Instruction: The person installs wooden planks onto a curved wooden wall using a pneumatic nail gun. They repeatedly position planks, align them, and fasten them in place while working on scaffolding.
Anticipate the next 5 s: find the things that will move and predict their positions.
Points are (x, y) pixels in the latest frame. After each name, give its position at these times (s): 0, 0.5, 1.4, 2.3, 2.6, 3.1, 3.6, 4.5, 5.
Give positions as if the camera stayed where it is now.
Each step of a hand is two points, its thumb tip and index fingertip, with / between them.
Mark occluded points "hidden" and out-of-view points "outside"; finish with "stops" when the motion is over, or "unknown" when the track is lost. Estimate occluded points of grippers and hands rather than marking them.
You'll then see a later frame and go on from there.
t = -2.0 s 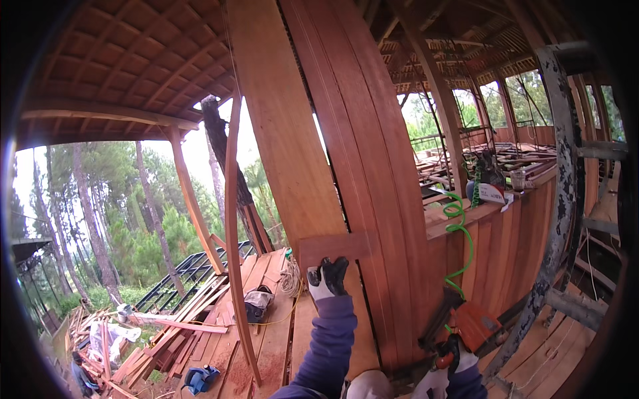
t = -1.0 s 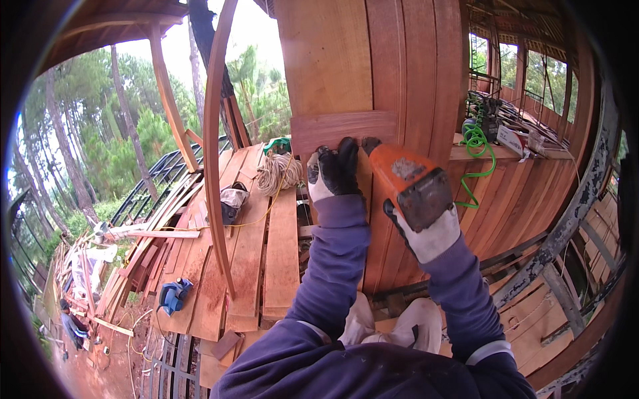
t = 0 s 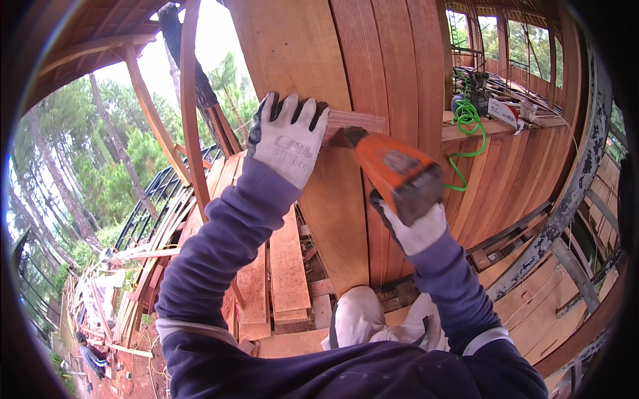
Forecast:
orange pneumatic nail gun: (396, 175) (495, 248) (498, 252) (491, 257) (489, 252) (487, 249) (486, 244) (495, 259) (456, 236)
dark reddish-brown short plank: (334, 126) (328, 131) (323, 119) (325, 105) (330, 106) (326, 107) (324, 107) (318, 110) (313, 112)
left hand: (308, 140)/(322, 108) (321, 158)/(328, 122) (353, 135)/(348, 101) (360, 121)/(368, 93) (362, 121)/(368, 96) (359, 122)/(365, 95) (361, 122)/(365, 95) (339, 114)/(346, 80) (344, 130)/(347, 97)
right hand: (388, 214)/(379, 193) (468, 267)/(468, 252) (475, 274)/(470, 264) (469, 279)/(465, 271) (470, 272)/(467, 275) (467, 271)/(463, 277) (465, 271)/(462, 265) (466, 279)/(464, 275) (440, 257)/(438, 250)

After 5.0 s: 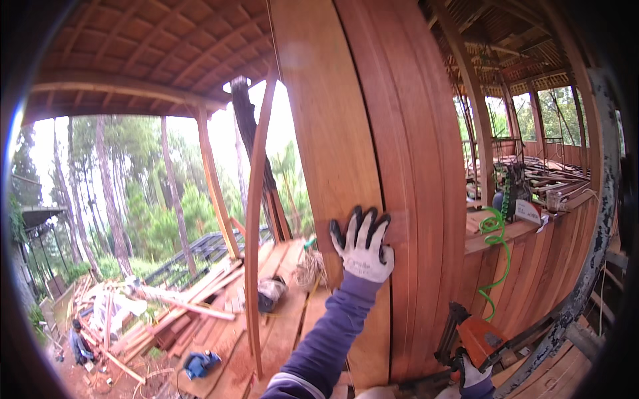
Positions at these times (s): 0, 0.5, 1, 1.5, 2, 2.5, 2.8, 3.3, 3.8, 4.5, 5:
orange pneumatic nail gun: (476, 337) (484, 338) (494, 336) (500, 320) (497, 318) (498, 315) (498, 316) (482, 295) (470, 276) (487, 267) (468, 259)
dark reddish-brown short plank: (357, 229) (360, 231) (361, 209) (364, 206) (367, 205) (367, 205) (365, 206) stops
left hand: (381, 246)/(385, 219) (381, 245)/(385, 217) (381, 224)/(382, 194) (387, 222)/(388, 195) (390, 223)/(389, 194) (390, 223)/(389, 194) (387, 222)/(385, 193) (374, 225)/(360, 188) (378, 223)/(374, 188) (382, 222)/(376, 188) (377, 222)/(370, 185)
right hand: (457, 356)/(457, 350) (470, 358)/(473, 344) (475, 359)/(472, 353) (485, 343)/(477, 346) (477, 345)/(471, 342) (477, 341)/(472, 346) (475, 341)/(470, 341) (466, 322)/(470, 306) (458, 301)/(463, 279) (478, 296)/(481, 278) (456, 289)/(458, 269)

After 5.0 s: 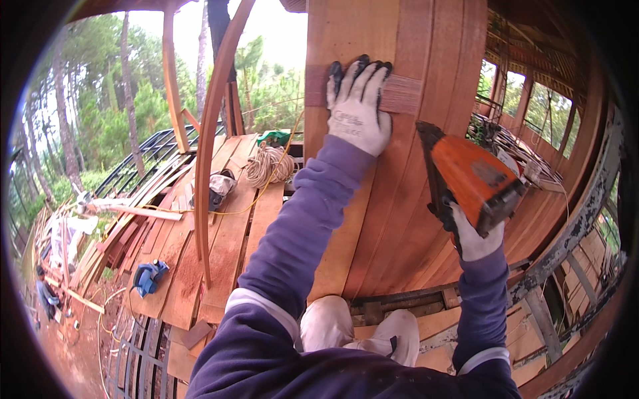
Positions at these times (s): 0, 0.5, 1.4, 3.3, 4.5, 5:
orange pneumatic nail gun: (472, 180) (432, 139) (474, 188) (527, 258) (504, 294) (493, 302)
small orange-brown wooden block: hidden hidden hidden (257, 363) (286, 81) (267, 80)
left hand: (377, 110)/(383, 66) (366, 105)/(377, 63) (359, 125)/(371, 103) (276, 376)/(262, 384) (286, 91)/(282, 77) (278, 86)/(280, 72)
right hand: (453, 208)/(460, 186) (428, 167)/(430, 152) (470, 214)/(474, 185) (508, 261)/(504, 254) (483, 297)/(479, 296) (470, 307)/(477, 297)

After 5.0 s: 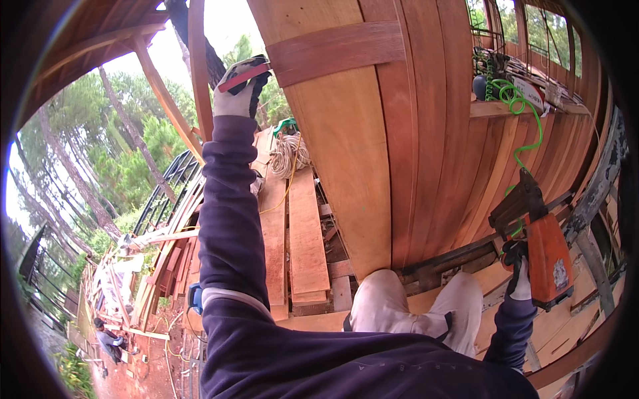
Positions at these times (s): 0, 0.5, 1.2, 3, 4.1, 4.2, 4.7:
orange pneumatic nail gun: (544, 251) (532, 258) (516, 234) (387, 69) (364, 57) (369, 76) (391, 78)
small orange-brown wooden block: (245, 77) (232, 82) (251, 76) (375, 148) (386, 149) (391, 178) (386, 292)
left hand: (256, 78)/(254, 64) (250, 75)/(249, 66) (259, 75)/(258, 63) (353, 115)/(363, 107) (344, 113)/(359, 107) (351, 136)/(364, 125) (384, 243)/(404, 230)
right hand: (522, 260)/(527, 248) (512, 260)/(514, 247) (510, 244)/(511, 229) (413, 93)/(394, 66) (397, 86)/(367, 44) (395, 104)/(369, 60) (424, 99)/(403, 57)

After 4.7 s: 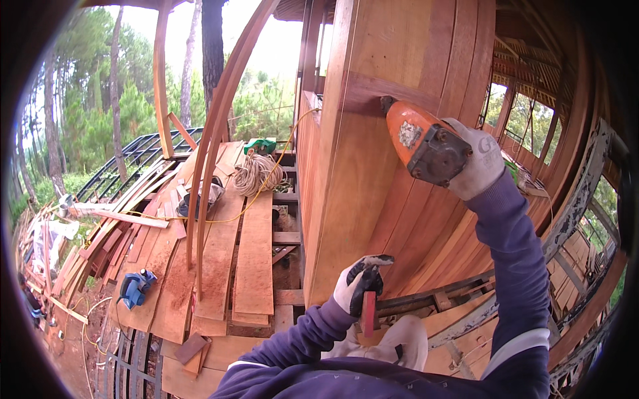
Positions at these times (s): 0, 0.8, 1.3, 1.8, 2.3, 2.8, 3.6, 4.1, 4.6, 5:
orange pneumatic nail gun: (424, 140) (449, 156) (521, 282) (480, 332) (442, 375) (419, 387) (407, 378) (422, 372) (462, 353) (462, 353)
small orange-brown wooden block: (369, 312) (353, 318) (356, 347) (347, 335) (346, 332) (344, 336) (336, 345) (377, 298) (390, 207) (411, 130)
left hand: (372, 269)/(388, 262) (356, 291)/(365, 294) (352, 346)/(356, 342) (354, 332)/(357, 335) (367, 332)/(368, 336) (354, 335)/(355, 339) (340, 337)/(342, 341) (371, 297)/(371, 291) (387, 227)/(388, 214) (401, 197)/(411, 169)
right hand: (441, 162)/(439, 128) (443, 177)/(448, 138) (493, 283)/(491, 275) (454, 333)/(454, 322) (433, 373)/(423, 369) (419, 382)/(412, 378) (399, 382)/(398, 385) (430, 349)/(440, 340) (416, 248)/(440, 208) (438, 168)/(448, 123)

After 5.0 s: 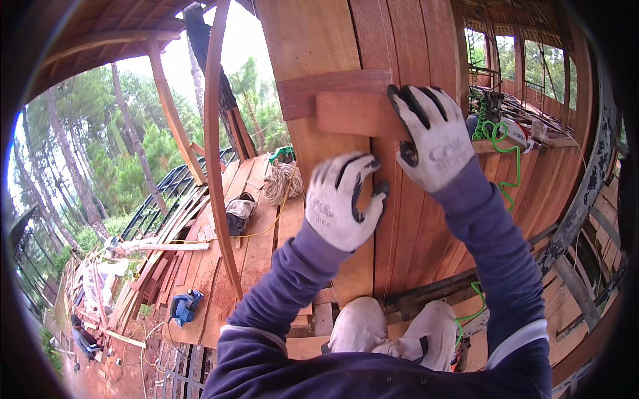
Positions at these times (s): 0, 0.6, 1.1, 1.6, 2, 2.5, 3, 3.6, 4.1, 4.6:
small orange-brown wooden block: (361, 115) (336, 95) (349, 92) (350, 90) (372, 85) (377, 83) (379, 82) (370, 88) hidden hidden
left hand: (369, 188)/(367, 158) (323, 119)/(324, 67) (319, 117)/(322, 67) (326, 116)/(325, 65) (361, 108)/(359, 70) (364, 104)/(367, 66) (362, 104)/(365, 64) (357, 102)/(365, 62) unknown
right hand: (409, 146)/(399, 93) (356, 115)/(349, 74) (382, 137)/(403, 107) (373, 100)/(385, 88) (388, 101)/(391, 88) (387, 97)/(391, 86) (396, 100)/(395, 89) (436, 275)/(445, 260) (397, 333)/(408, 319) (396, 338)/(401, 330)

